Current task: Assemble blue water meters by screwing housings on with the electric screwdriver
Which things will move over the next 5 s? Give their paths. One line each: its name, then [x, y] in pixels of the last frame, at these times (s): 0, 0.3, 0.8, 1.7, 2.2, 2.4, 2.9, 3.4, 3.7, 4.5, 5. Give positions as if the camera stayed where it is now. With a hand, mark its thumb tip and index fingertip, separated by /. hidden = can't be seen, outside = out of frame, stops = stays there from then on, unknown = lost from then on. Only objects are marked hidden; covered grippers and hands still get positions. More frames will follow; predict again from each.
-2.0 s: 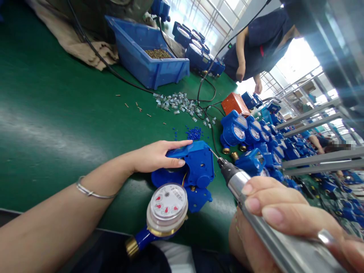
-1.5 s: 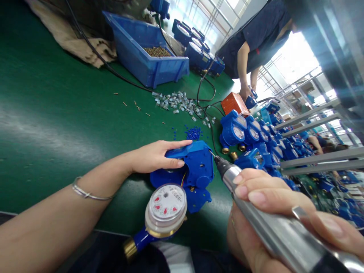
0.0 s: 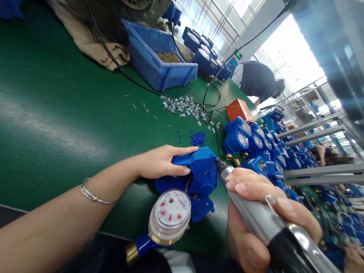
left hand: [190, 172]/[197, 149] [189, 172]/[197, 150] [199, 169]/[199, 152] [205, 169]/[207, 150] [206, 170]/[208, 150] [205, 170]/[208, 150] [205, 170]/[208, 151] [205, 170]/[209, 151] [206, 171]/[209, 152] [205, 169]/[209, 152] [208, 164]/[207, 148]
right hand: [263, 242]/[287, 211] [250, 251]/[283, 223] [261, 239]/[287, 215] [259, 238]/[290, 217] [251, 228]/[288, 218] [262, 247]/[298, 219] [272, 235]/[284, 217] [255, 215]/[277, 216] [241, 208]/[278, 229] unknown

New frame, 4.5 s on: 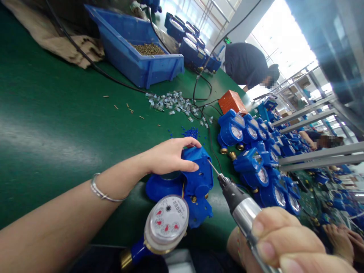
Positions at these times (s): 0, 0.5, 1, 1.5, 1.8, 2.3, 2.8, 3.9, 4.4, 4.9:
silver and black electric screwdriver: hidden hidden [298, 217] [230, 175] [226, 173] [229, 180] stops
blue meter housing with barcode label: [192, 170] [196, 169] [198, 165] [196, 164] [203, 172] [210, 197] [213, 199] [216, 244] [214, 255] [213, 251]
water meter body with white dial: [166, 224] [166, 224] [166, 224] [166, 224] [166, 224] [166, 224] [173, 219] [173, 244] hidden hidden
left hand: [198, 169]/[201, 150] [200, 163]/[200, 146] [193, 176]/[208, 154] [191, 176]/[201, 147] [188, 179]/[212, 164] [189, 194]/[222, 204] [196, 225]/[195, 183] outside/[215, 202] outside/[225, 217] outside/[223, 214]

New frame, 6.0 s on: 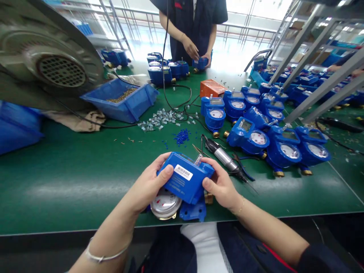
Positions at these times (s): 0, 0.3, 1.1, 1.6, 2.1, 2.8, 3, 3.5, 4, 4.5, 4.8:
blue meter housing with barcode label: [185, 177] [183, 173] [183, 178] [183, 181] [181, 180] [183, 178] [184, 175] [188, 165] [195, 163] [203, 168] [206, 173]
water meter body with white dial: [167, 205] [167, 205] [167, 205] [167, 205] [167, 205] [167, 205] [167, 205] [175, 199] [180, 192] [187, 193] [194, 198]
left hand: [174, 165]/[177, 156] [184, 177]/[167, 150] [185, 193]/[174, 162] [185, 197]/[177, 162] [186, 198]/[176, 165] [189, 203]/[178, 164] [187, 202]/[178, 161] [177, 213]/[163, 179] [185, 202]/[179, 179] [192, 200]/[187, 184] [198, 204]/[190, 193]
right hand: [203, 182]/[200, 162] [202, 169]/[198, 159] [205, 176]/[206, 153] [199, 184]/[198, 145] [189, 183]/[178, 156] [191, 178]/[181, 157] [198, 168]/[186, 154] [204, 156]/[193, 148] [217, 151]/[202, 152] [219, 156]/[201, 161] [220, 162]/[201, 168]

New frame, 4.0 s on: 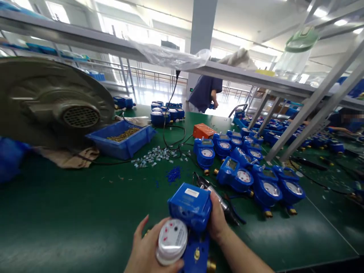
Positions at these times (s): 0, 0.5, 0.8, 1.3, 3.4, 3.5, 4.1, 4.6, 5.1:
blue meter housing with barcode label: [191, 205] [199, 211] [201, 217] [200, 218] [199, 223] [199, 223] [200, 223] [199, 223] [194, 221]
water meter body with white dial: [173, 244] [183, 239] [190, 247] [192, 245] hidden [189, 253] [189, 250] [189, 260] [188, 267]
left hand: [178, 260]/[173, 226] [189, 247]/[184, 228] [194, 254]/[186, 240] [197, 247]/[190, 228] unknown
right hand: [212, 191]/[198, 193] [214, 197]/[197, 203] [215, 203]/[196, 211] [212, 203]/[193, 216] [216, 214]/[212, 212] [216, 214]/[212, 212] [216, 215]/[213, 211] [218, 232]/[212, 210] [210, 223]/[204, 207]

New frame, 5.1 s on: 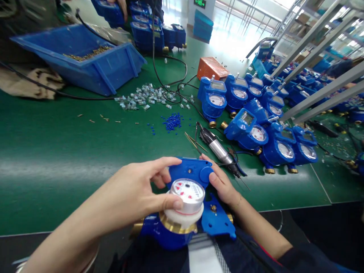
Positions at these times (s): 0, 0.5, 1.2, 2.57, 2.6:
silver and black electric screwdriver: [218, 150] [218, 150] [217, 147] [220, 142] [221, 142]
left hand: [184, 200]/[182, 167] [192, 171]/[198, 159] [183, 159]/[192, 158] [180, 159]/[192, 158] [180, 159]/[192, 158]
right hand: [209, 175]/[202, 158] [211, 171]/[207, 158] [216, 150]/[219, 141] [214, 145]/[218, 131] [215, 144]/[219, 129]

